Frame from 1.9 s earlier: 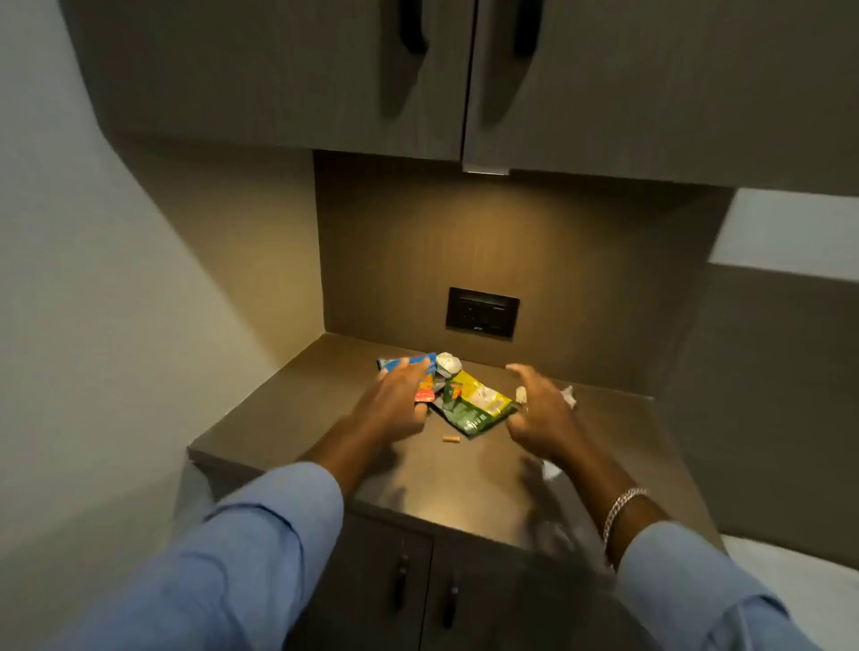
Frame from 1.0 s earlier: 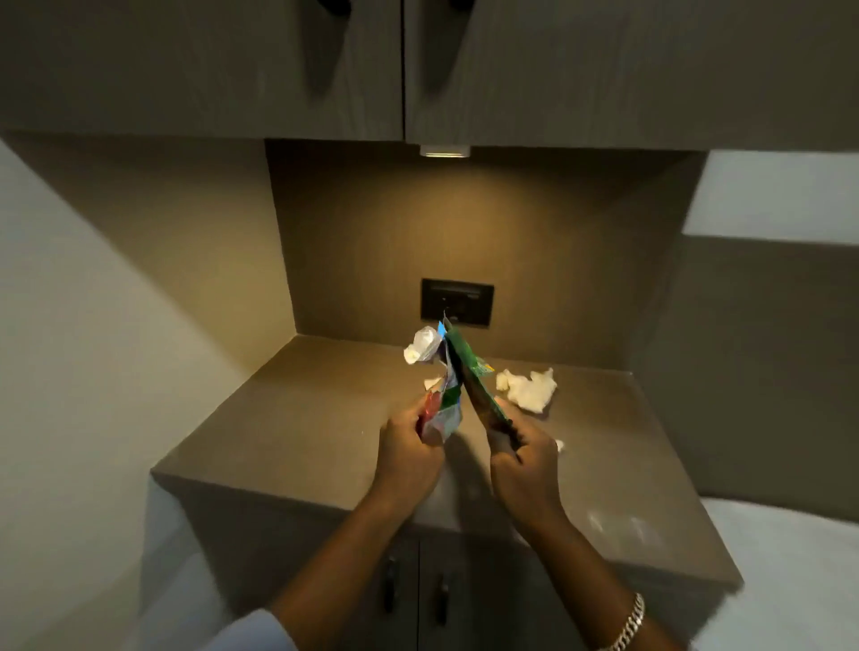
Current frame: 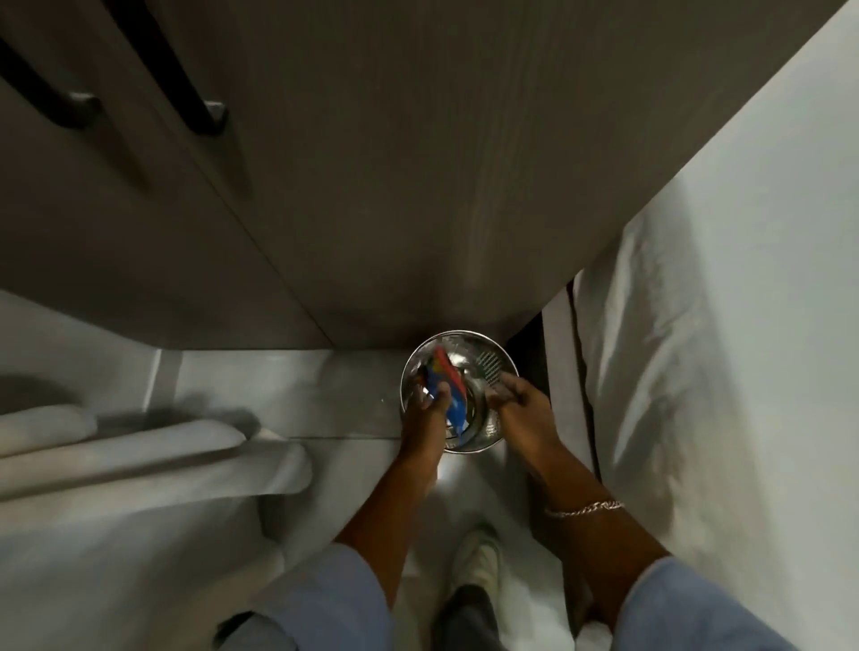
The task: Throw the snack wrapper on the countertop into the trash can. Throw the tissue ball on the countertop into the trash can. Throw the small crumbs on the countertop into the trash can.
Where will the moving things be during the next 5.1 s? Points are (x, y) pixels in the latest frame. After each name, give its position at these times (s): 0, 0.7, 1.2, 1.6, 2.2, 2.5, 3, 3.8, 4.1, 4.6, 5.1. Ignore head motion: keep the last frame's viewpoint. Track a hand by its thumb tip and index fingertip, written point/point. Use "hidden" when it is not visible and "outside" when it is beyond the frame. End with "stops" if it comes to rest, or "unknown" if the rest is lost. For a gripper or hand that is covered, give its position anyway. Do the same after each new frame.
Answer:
large crumpled white tissue: hidden hidden hidden hidden outside (487, 388) hidden hidden hidden hidden hidden
long orange crumb: outside outside outside outside outside outside outside hidden hidden (529, 379) hidden

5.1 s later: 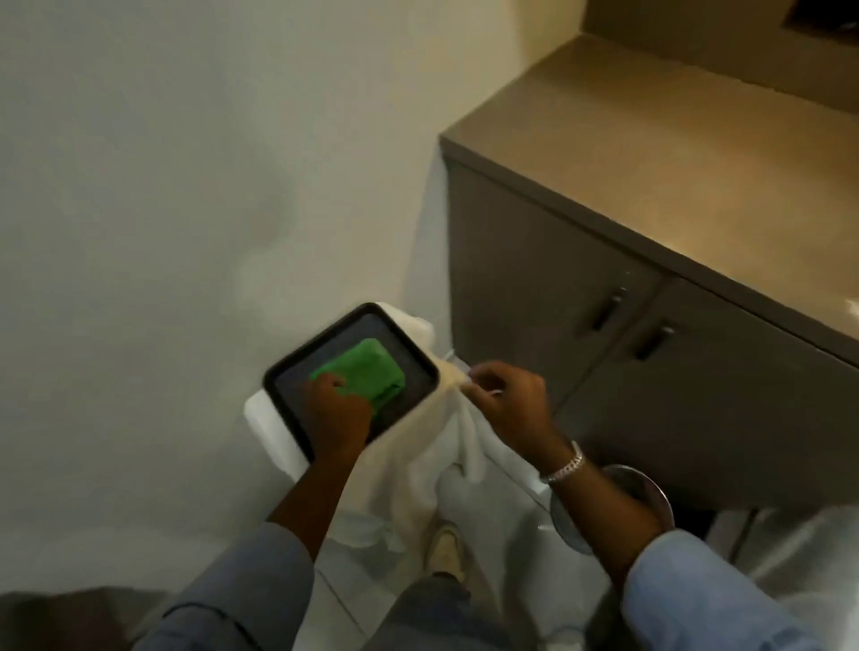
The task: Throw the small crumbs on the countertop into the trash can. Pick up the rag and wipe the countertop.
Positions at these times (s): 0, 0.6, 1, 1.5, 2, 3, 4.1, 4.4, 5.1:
green rag: (362, 375) (461, 394) (644, 512) (678, 526) outside (837, 317) (842, 183) (768, 220) (695, 509)
metal mesh trash can: (613, 507) (613, 507) (613, 507) (620, 510) (716, 477) (769, 471) (743, 439) (752, 427) (678, 506)
left hand: (354, 401)/(350, 392) (455, 401)/(452, 380) (630, 482)/(630, 490) (592, 509)/(584, 498) (680, 461)/(679, 464) (703, 449)/(697, 455) (694, 418)/(669, 423) (668, 408)/(670, 398) (619, 510)/(629, 491)
right hand: (463, 390)/(471, 384) (488, 419)/(492, 366) (635, 522)/(669, 489) (673, 532)/(690, 511) outside outside outside (840, 225)/(796, 210) (716, 541)/(705, 496)

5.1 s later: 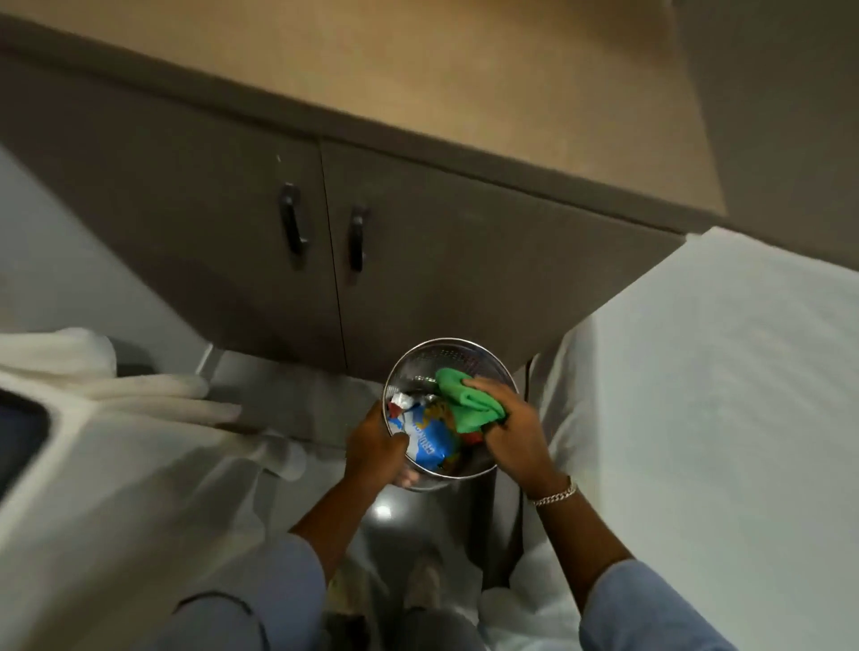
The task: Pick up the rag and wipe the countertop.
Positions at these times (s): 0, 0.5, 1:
green rag: (468, 400) (454, 442) (220, 393)
metal mesh trash can: (448, 409) (430, 444) (373, 537)
left hand: (401, 444)/(408, 416) (405, 466)/(401, 441) (183, 409)/(199, 373)
right hand: (485, 427)/(465, 387) (463, 461)/(455, 431) (247, 458)/(247, 330)

